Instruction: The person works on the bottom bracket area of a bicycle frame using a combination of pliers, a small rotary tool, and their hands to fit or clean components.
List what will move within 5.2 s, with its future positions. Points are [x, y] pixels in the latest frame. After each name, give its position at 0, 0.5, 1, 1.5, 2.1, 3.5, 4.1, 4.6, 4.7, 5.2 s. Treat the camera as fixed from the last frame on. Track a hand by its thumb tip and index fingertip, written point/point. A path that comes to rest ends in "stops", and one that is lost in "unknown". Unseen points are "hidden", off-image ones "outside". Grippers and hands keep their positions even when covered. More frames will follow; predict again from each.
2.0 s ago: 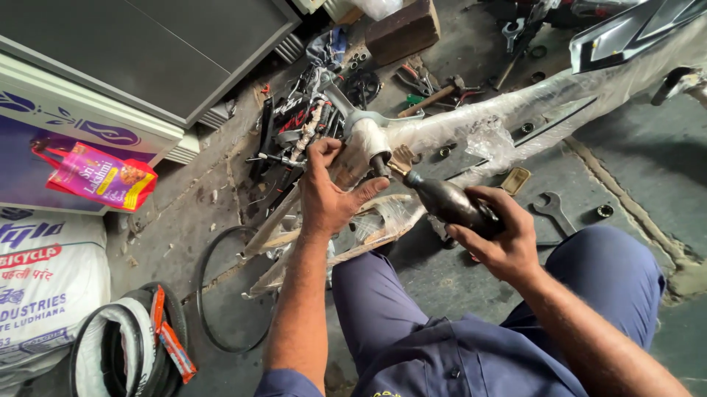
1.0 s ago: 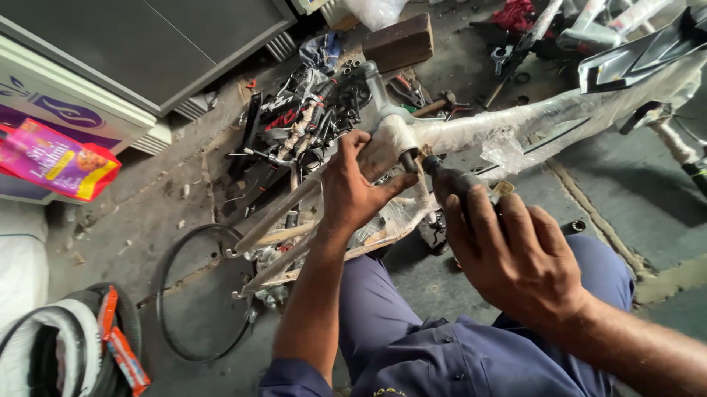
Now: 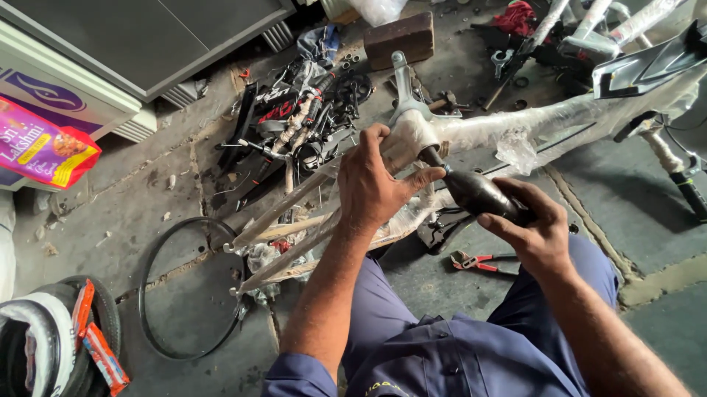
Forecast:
dark oil bottle with nozzle: [484, 196] [489, 197] [492, 198] [486, 203] [493, 184] [489, 173] [491, 172] [489, 189] [491, 193] [631, 220]
right hand: [482, 221]/[496, 183] [486, 224]/[503, 185] [488, 224]/[508, 185] [483, 223]/[505, 187] [505, 203]/[512, 161] [513, 184]/[527, 149] [521, 182]/[526, 148] [517, 209]/[523, 168] [523, 214]/[528, 173] [617, 247]/[614, 224]

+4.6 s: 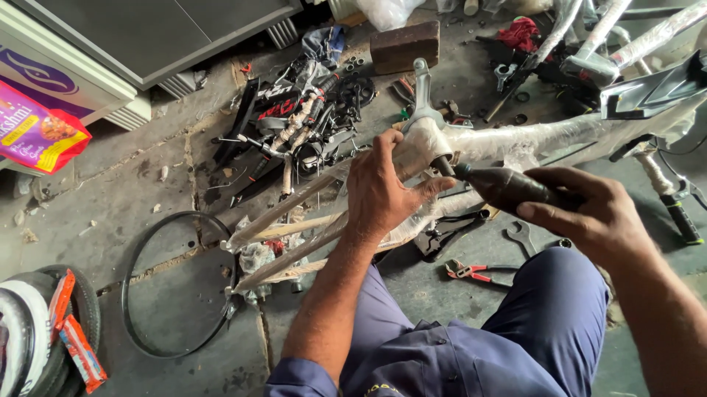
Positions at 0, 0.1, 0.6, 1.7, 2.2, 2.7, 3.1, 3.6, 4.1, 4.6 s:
dark oil bottle with nozzle: [511, 190] [514, 194] [669, 226] [661, 338] [684, 362] stops
black metal bottom bracket cup: [564, 244] [564, 244] [564, 244] [564, 244] [564, 244] [564, 244] [571, 247] [544, 223] [413, 201] [393, 195]
left hand: [452, 184]/[401, 136] [452, 184]/[401, 136] [447, 183]/[400, 135] [385, 195]/[345, 150] [356, 199]/[321, 161] [373, 182]/[356, 143] [360, 181]/[342, 142] [375, 190]/[361, 149] [384, 198]/[369, 150] [370, 189]/[365, 152]
right hand: [524, 214]/[531, 174] [529, 219]/[535, 180] [615, 257]/[612, 235] [602, 337]/[641, 348] [597, 355]/[640, 363] [548, 260]/[567, 248] [553, 253]/[567, 243] [544, 237]/[555, 210] [450, 206]/[463, 184] [438, 200]/[450, 180]

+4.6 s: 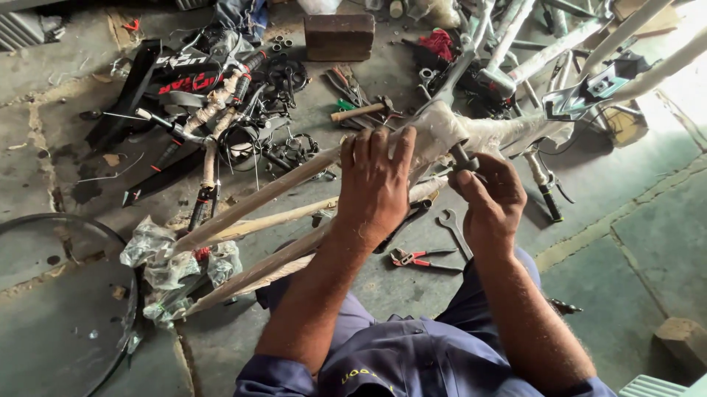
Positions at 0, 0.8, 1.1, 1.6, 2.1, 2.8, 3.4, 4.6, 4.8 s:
black metal bottom bracket cup: [466, 164] [459, 151] [457, 150] [460, 150] [456, 150] [452, 152] [452, 152] [458, 149] [460, 147]
right hand: [467, 176]/[475, 158] [451, 160]/[470, 139] [446, 159]/[470, 137] [449, 155]/[473, 138] [448, 155]/[470, 142] [446, 157]/[461, 143] [446, 153]/[462, 140] [453, 152]/[473, 137] [454, 153]/[471, 139]

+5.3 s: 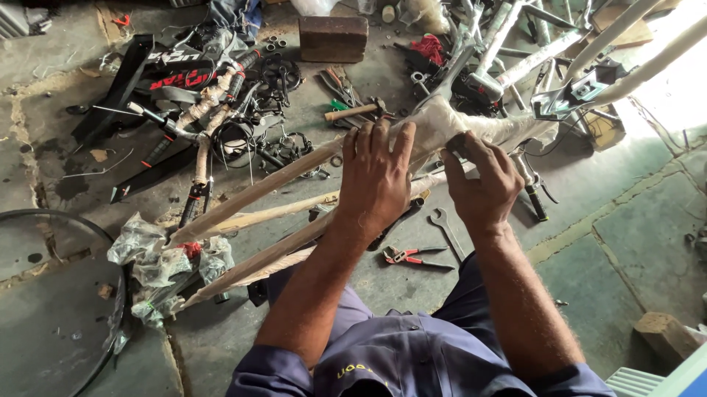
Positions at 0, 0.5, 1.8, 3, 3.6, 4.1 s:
left hand: [400, 161]/[405, 119] [402, 162]/[407, 117] [410, 170]/[412, 116] [408, 165]/[418, 115] [412, 155]/[418, 95] [408, 177]/[419, 116]
right hand: [449, 151]/[467, 131] [456, 144]/[470, 135] [453, 145]/[471, 149] [471, 138]/[450, 158] [522, 185]/[511, 194] [419, 258]/[416, 255]

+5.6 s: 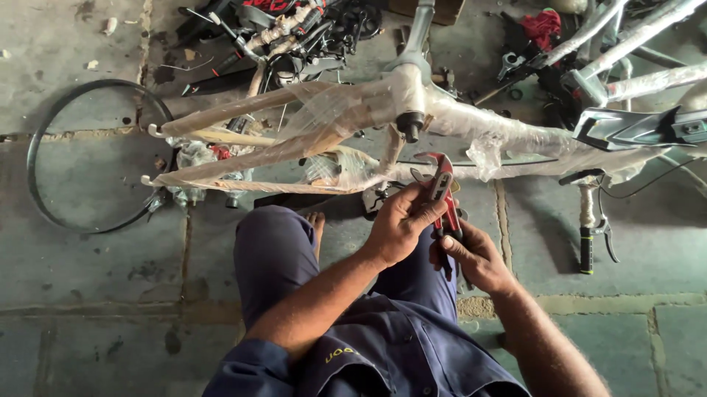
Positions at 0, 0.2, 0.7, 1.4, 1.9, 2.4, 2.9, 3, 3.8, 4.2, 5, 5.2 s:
red and black water pump pliers: [445, 207] [444, 204] [457, 209] [435, 198] [506, 157] [509, 57] [447, 52] [449, 55] [439, 68] [570, 62] [522, 51] [580, 76]
left hand: [441, 205]/[450, 187] [437, 206]/[448, 186] [440, 213]/[449, 195] [427, 197]/[437, 183] [513, 256]/[515, 224] [503, 85]/[494, 53] [461, 82]/[438, 74] [464, 84]/[440, 75] [489, 73]/[485, 31] [588, 102]/[578, 55] [563, 93]/[554, 53] [559, 96]/[551, 75]
right hand: [445, 241]/[433, 232] [443, 241]/[427, 232] [466, 230]/[457, 213] [432, 234]/[429, 211] [551, 152]/[575, 147] [543, 38]/[561, 9] [508, 35]/[513, 6] [502, 36]/[506, 8] [486, 51]/[476, 21] [540, 61]/[530, 27] [567, 57]/[619, 21] [552, 69]/[608, 35]

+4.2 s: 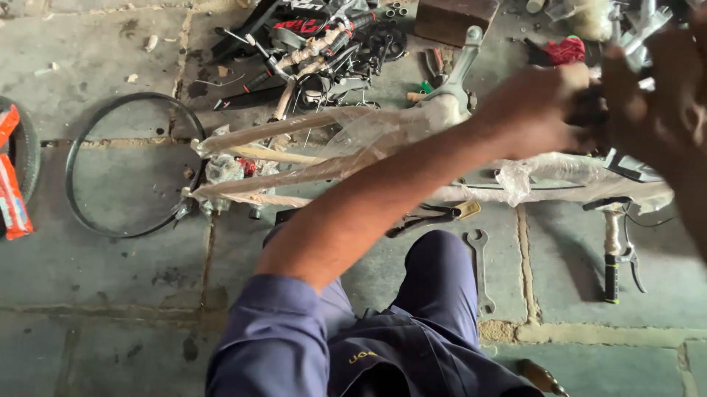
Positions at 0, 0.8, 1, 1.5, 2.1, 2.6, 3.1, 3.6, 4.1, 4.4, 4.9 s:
red and black water pump pliers: [585, 108] [536, 92] [592, 117] [586, 115] [572, 115] [583, 120] [579, 110] [581, 97] [566, 87] [576, 104] [578, 114]
left hand: [601, 144]/[593, 96] [576, 135]/[570, 95] [572, 132]/[565, 110] [561, 114]/[562, 98] [550, 120]/[554, 97] [566, 140]/[563, 117] [557, 128]/[561, 103] [574, 122]/[581, 97] [581, 115]/[588, 81] [566, 123]/[570, 90] [566, 138]/[556, 107]
right hand: [555, 100]/[547, 68] [582, 97]/[636, 69] [567, 109]/[624, 83] [561, 98]/[628, 67] [541, 101]/[603, 81] [558, 106]/[611, 86] [569, 99]/[606, 75] [565, 93]/[611, 65] [582, 79]/[627, 44] [571, 97]/[612, 71] [552, 105]/[602, 79]

